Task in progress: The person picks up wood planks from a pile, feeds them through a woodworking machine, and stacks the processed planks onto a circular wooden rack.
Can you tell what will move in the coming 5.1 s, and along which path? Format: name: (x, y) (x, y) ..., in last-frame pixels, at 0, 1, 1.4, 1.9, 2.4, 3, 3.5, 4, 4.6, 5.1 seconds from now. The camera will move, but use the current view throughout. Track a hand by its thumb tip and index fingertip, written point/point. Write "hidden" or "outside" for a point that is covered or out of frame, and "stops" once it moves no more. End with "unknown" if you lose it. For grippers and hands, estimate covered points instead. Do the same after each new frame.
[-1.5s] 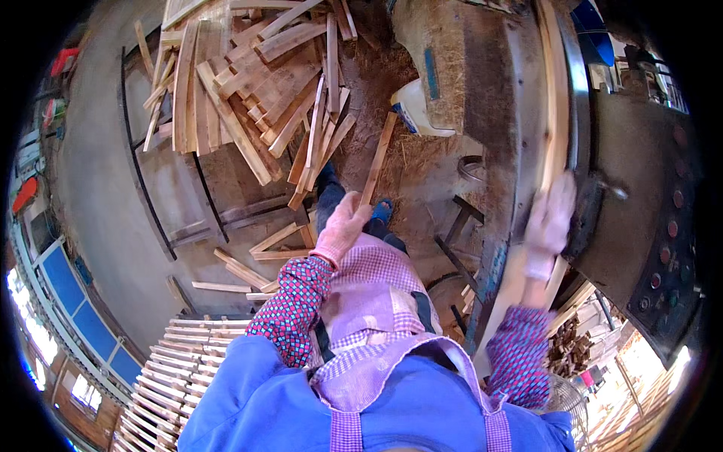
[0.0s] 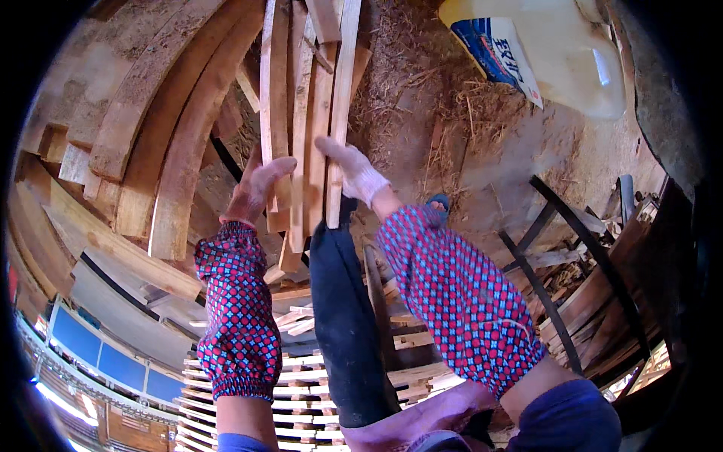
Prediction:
bundle of wooden planks: (307, 113) (332, 269) hidden hidden hidden hidden hidden hidden hidden hidden
wooden plank: (342, 107) (402, 232) hidden hidden hidden hidden hidden hidden hidden hidden
left hand: (292, 163)/(283, 140) (351, 396)/(331, 346) unknown
right hand: (320, 141)/(317, 145) (360, 307)/(346, 297) unknown

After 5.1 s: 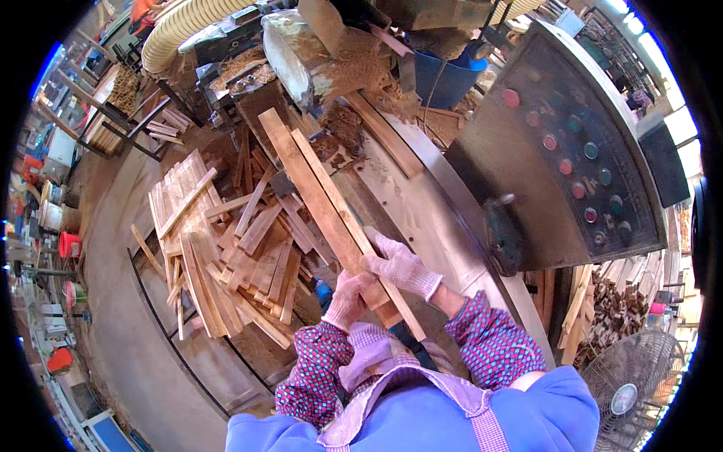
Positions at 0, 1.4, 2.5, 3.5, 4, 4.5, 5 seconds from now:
bundle of wooden planks: (333, 220) (349, 231) (425, 249) hidden hidden hidden hidden
wooden plank: (352, 226) (370, 113) hidden hidden hidden hidden hidden
wooden plank: hidden (443, 241) (360, 108) hidden hidden hidden hidden
pair of wooden planks: hidden hidden (255, 239) (251, 239) (293, 276) (341, 240) (326, 179)
wooden plank: hidden hidden hidden hidden hidden (431, 208) (376, 136)
left hand: (374, 276)/(379, 261) (370, 264)/(375, 263) (403, 312)/(391, 297) (267, 255)/(257, 256) (327, 331)/(323, 315) (367, 310)/(374, 287) (406, 277)/(393, 249)
right hand: (371, 255)/(371, 229) (467, 328)/(475, 301) (468, 327)/(471, 303) (357, 238)/(356, 217) (340, 346)/(332, 306) (458, 280)/(462, 258) (403, 270)/(402, 233)

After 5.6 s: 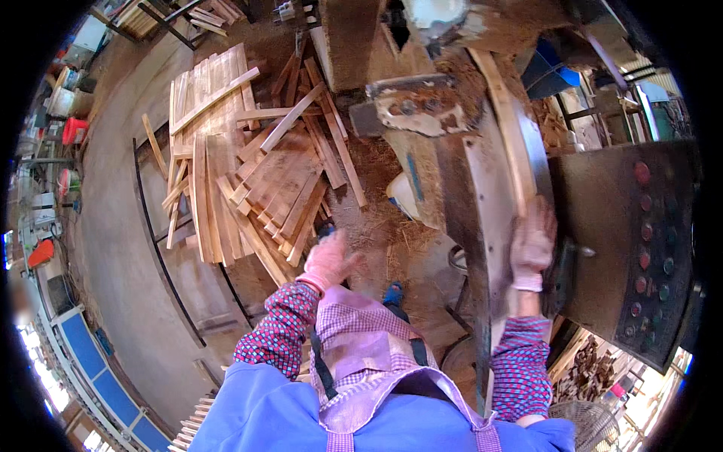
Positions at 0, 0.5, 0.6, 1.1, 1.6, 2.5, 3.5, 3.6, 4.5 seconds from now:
pair of wooden planks: (512, 136) (492, 90) hidden hidden hidden hidden hidden hidden hidden
pale wooden plank: (291, 118) (290, 118) (293, 115) (275, 127) (265, 122) hidden hidden hidden hidden
bundle of wooden planks: (333, 141) (333, 141) (333, 141) (333, 141) (333, 142) (322, 147) (282, 138) (268, 140) (423, 227)
left hand: (361, 257)/(345, 239) (291, 162)/(280, 137) (288, 150)/(278, 123) (269, 124)/(263, 111) (286, 129)/(279, 125) (339, 152)/(334, 158) (317, 198)/(317, 191) (304, 208)/(305, 197) (404, 250)/(411, 227)
right hand: (519, 220)/(532, 199) (390, 213)/(399, 195) (344, 215)/(351, 198) (344, 126)/(358, 126) (357, 164)/(360, 159) (338, 123)/(340, 125) (299, 162)/(303, 160) (284, 167)/(287, 159) (510, 296)/(528, 275)

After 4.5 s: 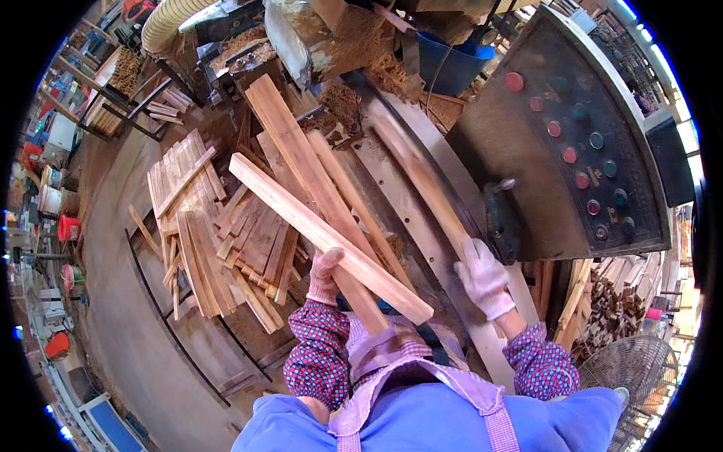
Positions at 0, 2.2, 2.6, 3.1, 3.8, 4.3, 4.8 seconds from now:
bundle of wooden planks: (328, 220) (339, 216) (346, 226) (336, 208) (355, 229) (369, 235) (324, 225)
wooden plank: hidden (484, 309) (452, 230) (414, 154) (378, 101) hidden hidden
wooden plank: hidden hidden hidden hidden hidden (421, 166) (372, 111)
left hand: (338, 252)/(346, 235) (378, 279)/(369, 256) (366, 274)/(358, 257) (361, 264)/(351, 248) (378, 264)/(371, 241) (400, 278)/(385, 245) (380, 250)/(359, 229)
right hand: (460, 263)/(467, 235) (487, 361)/(500, 338) (459, 300)/(473, 273) (442, 232)/(443, 208) (404, 273)/(394, 252) (458, 247)/(458, 223) (398, 236)/(393, 201)

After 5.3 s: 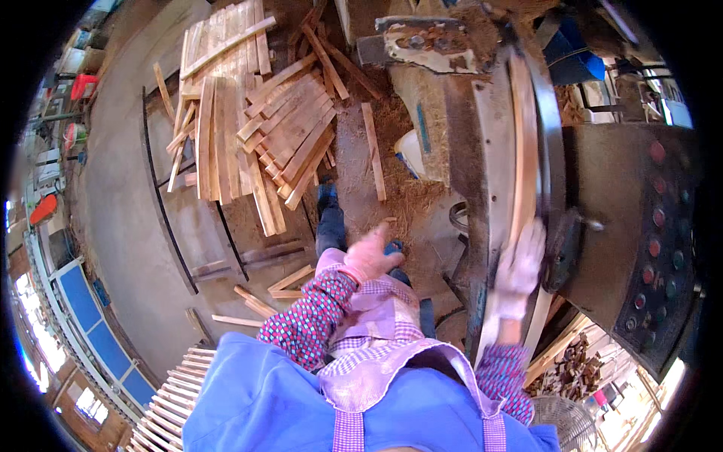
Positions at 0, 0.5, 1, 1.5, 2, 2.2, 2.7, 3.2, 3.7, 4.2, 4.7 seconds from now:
wooden plank: (311, 167) (315, 159) (363, 183) (519, 174) hidden hidden hidden hidden hidden hidden hidden
bundle of wooden planks: hidden hidden hidden (328, 153) (338, 157) (347, 157) (370, 166) (330, 149) (331, 150) (346, 185) (298, 132)
left hand: (400, 257)/(384, 224) (309, 195)/(311, 184) (366, 237)/(365, 225) (341, 198)/(324, 182) (338, 196)/(322, 190) (340, 195)/(328, 194) (360, 191)/(356, 186) (332, 178)/(322, 165) (340, 172)/(341, 170) (368, 232)/(364, 219) (346, 274)/(332, 224)
right hand: (512, 241)/(531, 220) (519, 110)/(528, 89) (364, 231)/(368, 227) (478, 330)/(497, 322) (566, 248)/(583, 236) (574, 216)/(587, 202) (377, 206)/(382, 201) (362, 152)/(349, 156) (334, 155)/(334, 156) (360, 205)/(359, 203) (333, 237)/(328, 189)

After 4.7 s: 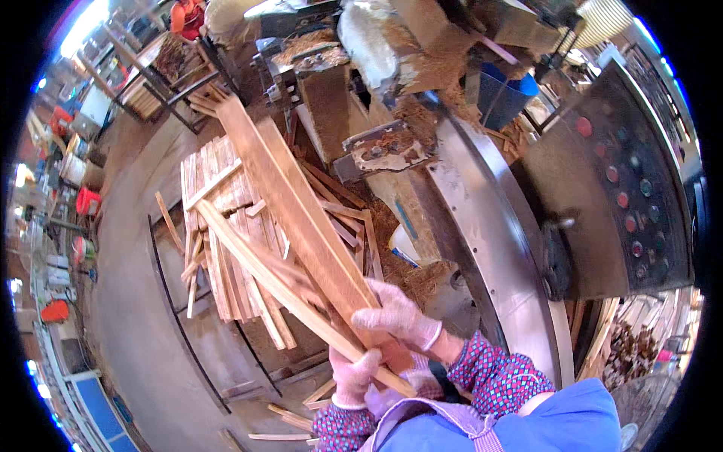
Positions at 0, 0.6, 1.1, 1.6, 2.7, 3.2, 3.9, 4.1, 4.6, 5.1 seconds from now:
bundle of wooden planks: (311, 249) (389, 228) (388, 238) (381, 243) (389, 222) (394, 224) (393, 225) (398, 229) (425, 250) (378, 209)
wooden plank: hidden hidden (417, 256) (463, 149) hidden hidden hidden hidden hidden hidden
wooden plank: hidden hidden hidden hidden (461, 137) (459, 121) hidden hidden hidden hidden
wooden plank: hidden hidden hidden hidden (408, 162) (419, 211) (465, 135) (463, 136) hidden hidden
wooden plank: hidden hidden hidden hidden hidden hidden hidden hidden (497, 225) (453, 140)
left hand: (376, 352)/(354, 318) (394, 263)/(406, 250) (381, 263)/(394, 254) (378, 279)/(391, 266) (399, 260)/(420, 240) (396, 248)/(411, 234) (416, 264)/(421, 243) (422, 259)/(422, 239) (463, 297)/(451, 270) (444, 273)/(420, 251)
right hand: (358, 318)/(344, 287) (426, 280)/(436, 253) (459, 339)/(464, 304) (485, 203)/(486, 183) (473, 180)/(475, 161) (434, 302)/(438, 279) (464, 157)/(466, 138) (452, 246)/(446, 225) (510, 299)/(522, 278) (445, 276)/(440, 241)

